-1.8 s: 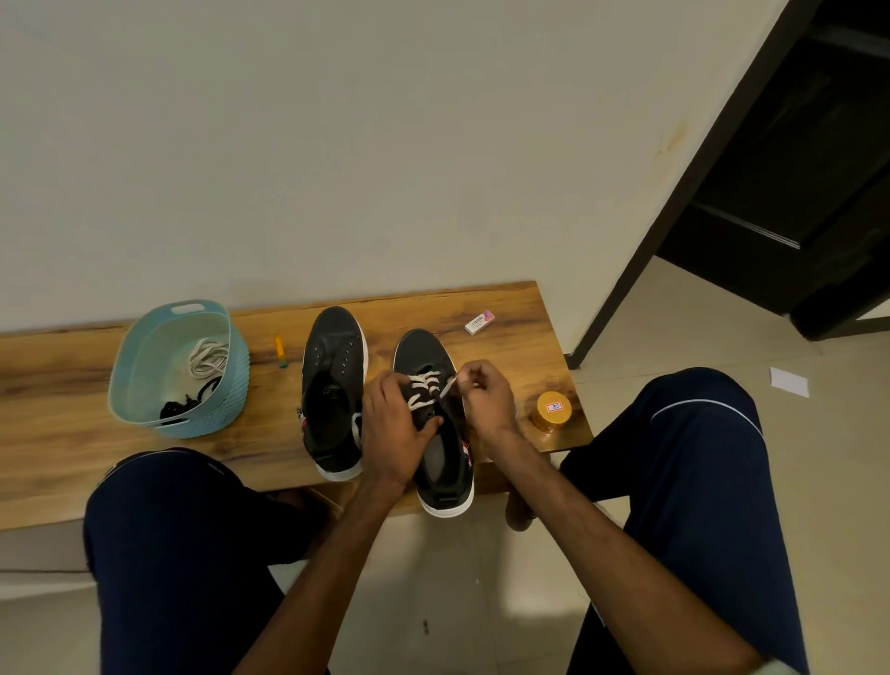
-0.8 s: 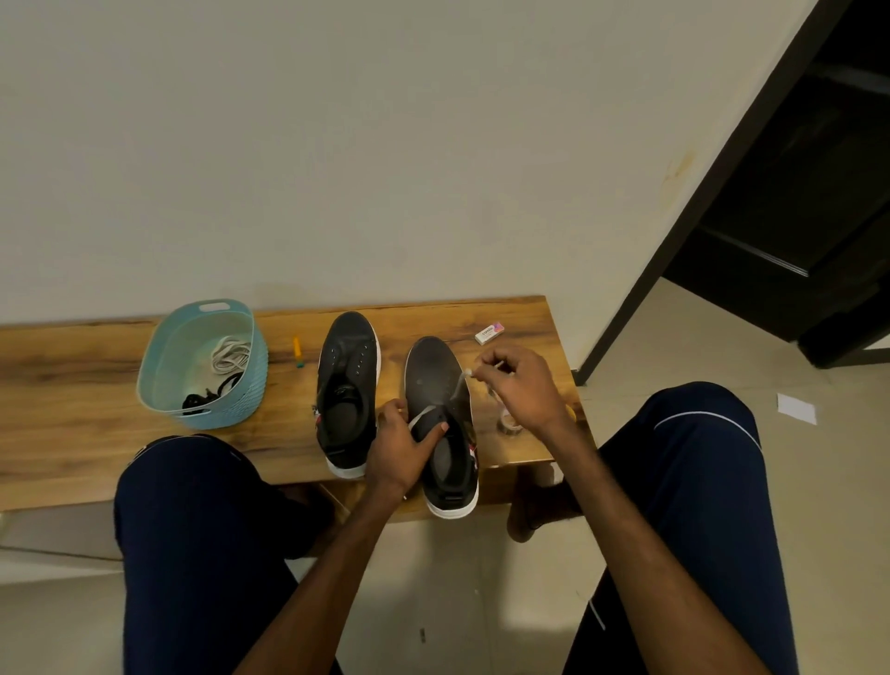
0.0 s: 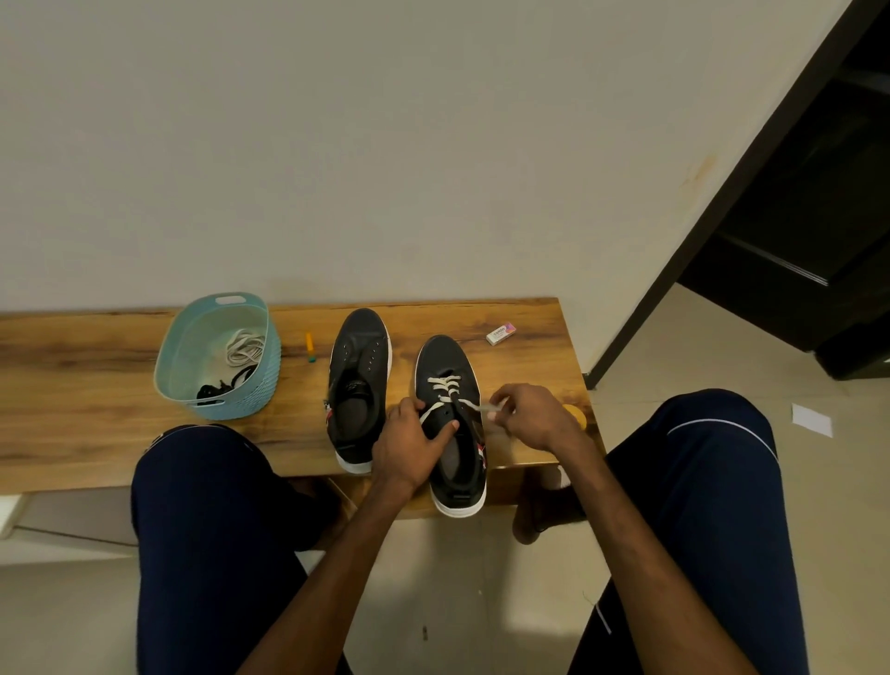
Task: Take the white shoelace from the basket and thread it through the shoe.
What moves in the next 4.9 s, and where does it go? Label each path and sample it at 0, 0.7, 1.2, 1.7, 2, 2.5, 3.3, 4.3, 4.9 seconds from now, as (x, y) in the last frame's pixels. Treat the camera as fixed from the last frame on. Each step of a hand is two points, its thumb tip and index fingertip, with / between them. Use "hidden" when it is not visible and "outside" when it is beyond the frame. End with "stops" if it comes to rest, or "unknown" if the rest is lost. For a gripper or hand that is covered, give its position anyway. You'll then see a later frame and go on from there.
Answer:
left hand: (455, 421)/(423, 403) (426, 408)/(425, 404) (407, 395)/(415, 415) (418, 393)/(418, 400) (436, 402)/(430, 408) (423, 410)/(422, 405) (428, 417)/(428, 411) (381, 376)/(390, 374) (424, 404)/(418, 400)
right hand: (492, 416)/(491, 401) (481, 391)/(478, 394) (459, 421)/(464, 405) (455, 419)/(464, 406) (458, 417)/(464, 407) (462, 415)/(466, 409) (454, 405)/(452, 403) (434, 436)/(455, 394) (442, 439)/(467, 394)

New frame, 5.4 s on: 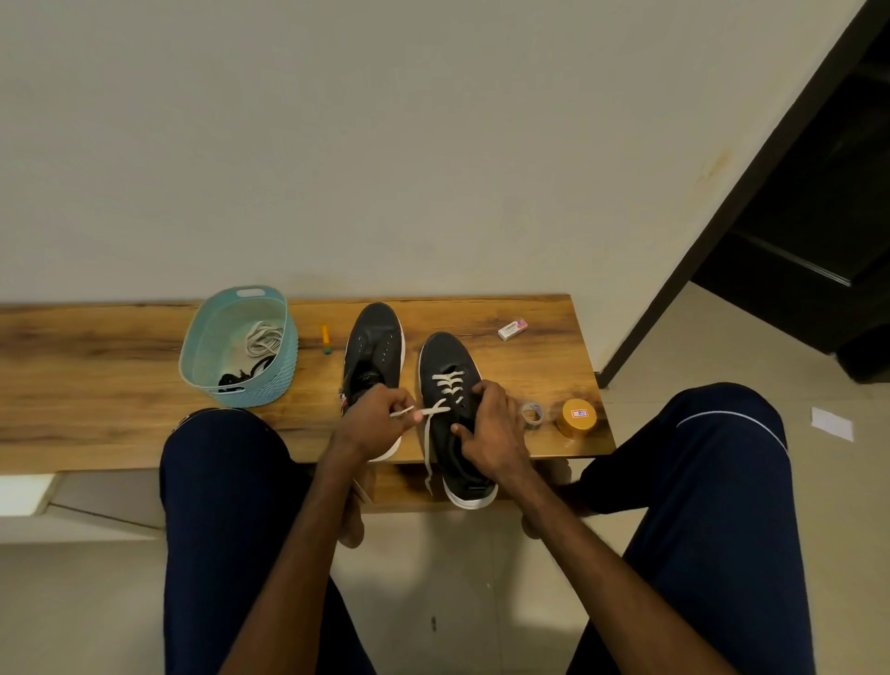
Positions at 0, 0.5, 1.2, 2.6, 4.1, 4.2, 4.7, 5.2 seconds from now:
white shoelace: (445, 395) (430, 428) (428, 416) (445, 391) (459, 385) (456, 383) (455, 383) (457, 392)
left hand: (418, 412)/(416, 418) (403, 410)/(405, 414) (369, 350)/(395, 378) (433, 392)/(434, 392) (456, 403)/(452, 409) (456, 398)/(451, 404) (466, 413)/(456, 400) (460, 418)/(433, 389)
right hand: (453, 430)/(474, 389) (439, 411)/(431, 393) (393, 349)/(385, 369) (459, 413)/(470, 394) (479, 407)/(471, 396) (479, 407)/(470, 396) (470, 398)/(469, 399) (569, 327)/(566, 327)

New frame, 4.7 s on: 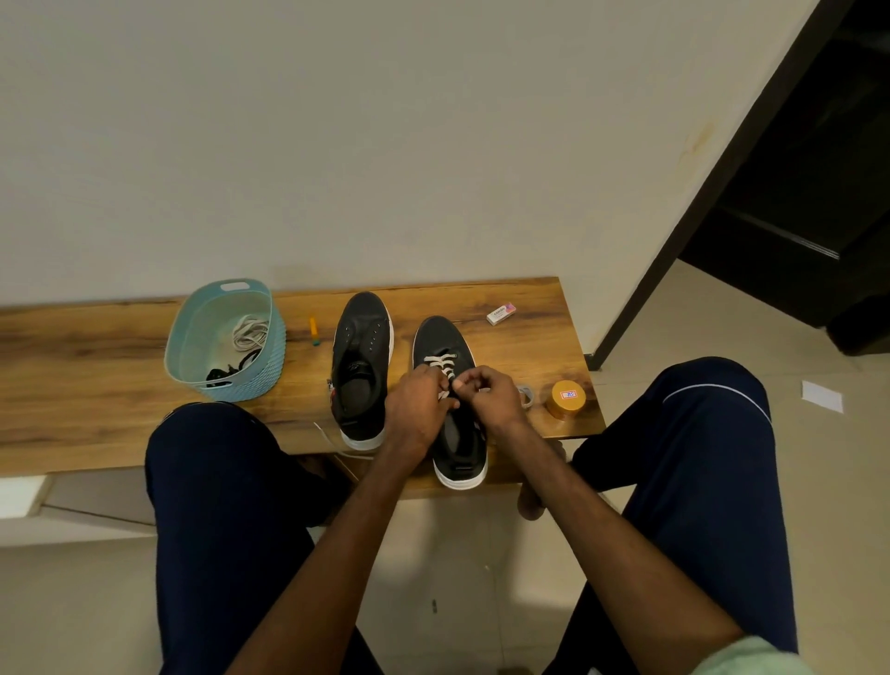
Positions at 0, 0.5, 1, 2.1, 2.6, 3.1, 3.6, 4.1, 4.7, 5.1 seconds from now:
white shoelace: (444, 369) (444, 377) (438, 379) (444, 381) (444, 388) (446, 401) (445, 411) (444, 421) (440, 395) (442, 375)
left hand: (455, 398)/(445, 386) (450, 404)/(421, 376) (447, 404)/(413, 380) (425, 253)/(424, 280) (418, 251)/(394, 231) (405, 243)/(408, 241) (403, 250)/(406, 249) (407, 269)/(410, 268) (410, 236)/(410, 238) (430, 207)/(428, 208)
right hand: (459, 384)/(458, 384) (554, 308)/(550, 308) (466, 386)/(464, 387) (460, 235)/(449, 218) (457, 223)/(452, 214) (452, 227)/(448, 221) (451, 236)/(447, 228) (456, 253)/(451, 243) (446, 216)/(441, 213) (441, 191)/(439, 189)

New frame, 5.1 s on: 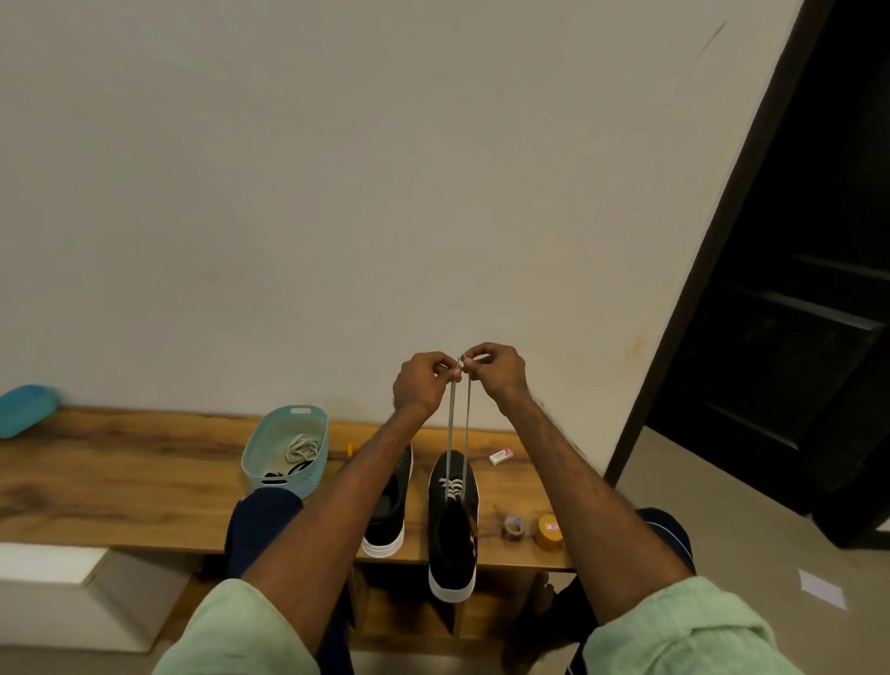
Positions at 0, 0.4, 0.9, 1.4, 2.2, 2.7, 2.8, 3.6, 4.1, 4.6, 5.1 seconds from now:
left hand: (458, 369)/(457, 370) (456, 371)/(444, 364) (457, 420)/(446, 420) (446, 463)/(436, 461) (440, 467)/(436, 465) (332, 451)/(344, 450) (346, 453)/(352, 454) (433, 493)/(437, 492) (397, 489)/(401, 488) (438, 503)/(434, 505) (418, 502)/(421, 491)
right hand: (466, 362)/(465, 361) (460, 370)/(455, 369) (461, 398)/(463, 398) (446, 471)/(447, 469) (472, 463)/(467, 460) (558, 462)/(552, 459) (552, 466)/(548, 463) (461, 515)/(463, 504) (498, 497)/(507, 502) (461, 508)/(465, 510) (479, 502)/(477, 492)

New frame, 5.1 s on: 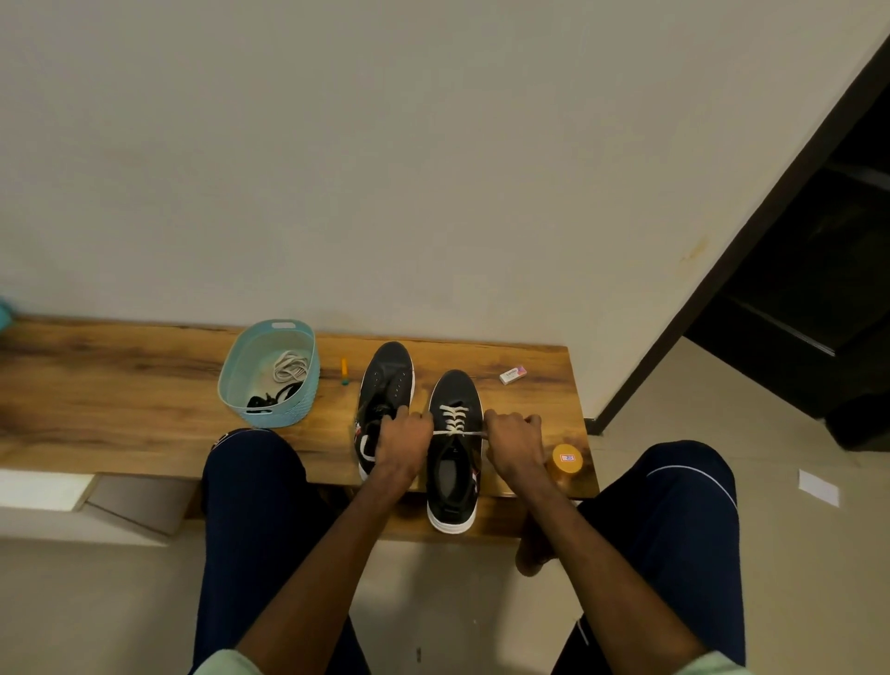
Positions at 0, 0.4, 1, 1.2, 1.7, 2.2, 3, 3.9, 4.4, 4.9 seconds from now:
left hand: (419, 436)/(422, 423) (435, 406)/(442, 421) (443, 406)/(448, 393) (448, 413)/(446, 395) (453, 408)/(454, 398) (455, 415)/(449, 402) (450, 417)/(443, 414) (440, 413)/(432, 416) (422, 410)/(414, 416) (424, 424)/(445, 396)
right hand: (488, 438)/(487, 425) (474, 415)/(462, 425) (470, 411)/(458, 397) (471, 411)/(460, 396) (463, 406)/(458, 395) (461, 412)/(457, 411) (449, 417)/(449, 418) (464, 420)/(463, 418) (501, 451)/(503, 450) (470, 440)/(467, 428)

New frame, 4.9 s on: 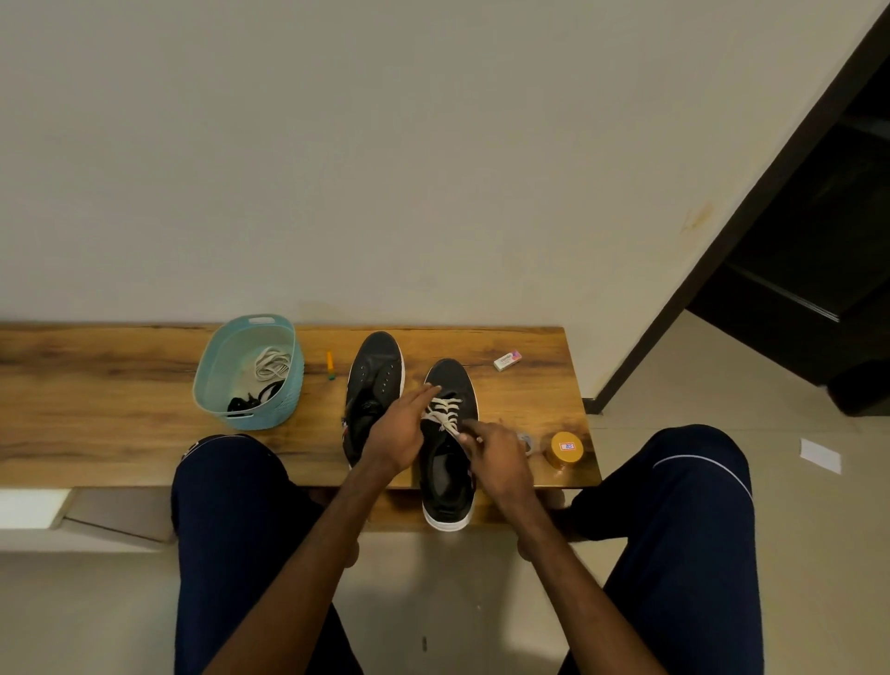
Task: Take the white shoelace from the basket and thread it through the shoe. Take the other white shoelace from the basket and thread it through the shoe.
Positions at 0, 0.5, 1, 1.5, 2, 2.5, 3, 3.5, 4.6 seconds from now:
black sneaker with white sole: (448, 444) (448, 442) (448, 426) (446, 413) (446, 404) stops
white shoelace: (445, 416) (448, 421) (449, 385) (449, 385) (449, 385) (449, 385) (449, 385) hidden hidden
white shoelace: (271, 363) (271, 363) (271, 363) (271, 363) (271, 363) (278, 340) (287, 309) (336, 333) (382, 352)
left hand: (415, 419)/(436, 388) (425, 425)/(419, 404) (368, 440)/(349, 421) (314, 392)/(297, 383) (232, 378)/(221, 356) (242, 371)/(222, 347) (259, 326)/(257, 323) (318, 341)/(312, 341) (344, 329)/(336, 326)
right hand: (464, 434)/(461, 421) (454, 476)/(466, 451) (459, 455)/(469, 437) (422, 413)/(441, 381) (273, 353)/(264, 340) (258, 361)/(264, 362) (280, 318)/(282, 310) (350, 339)/(352, 333) (416, 345)/(411, 332)

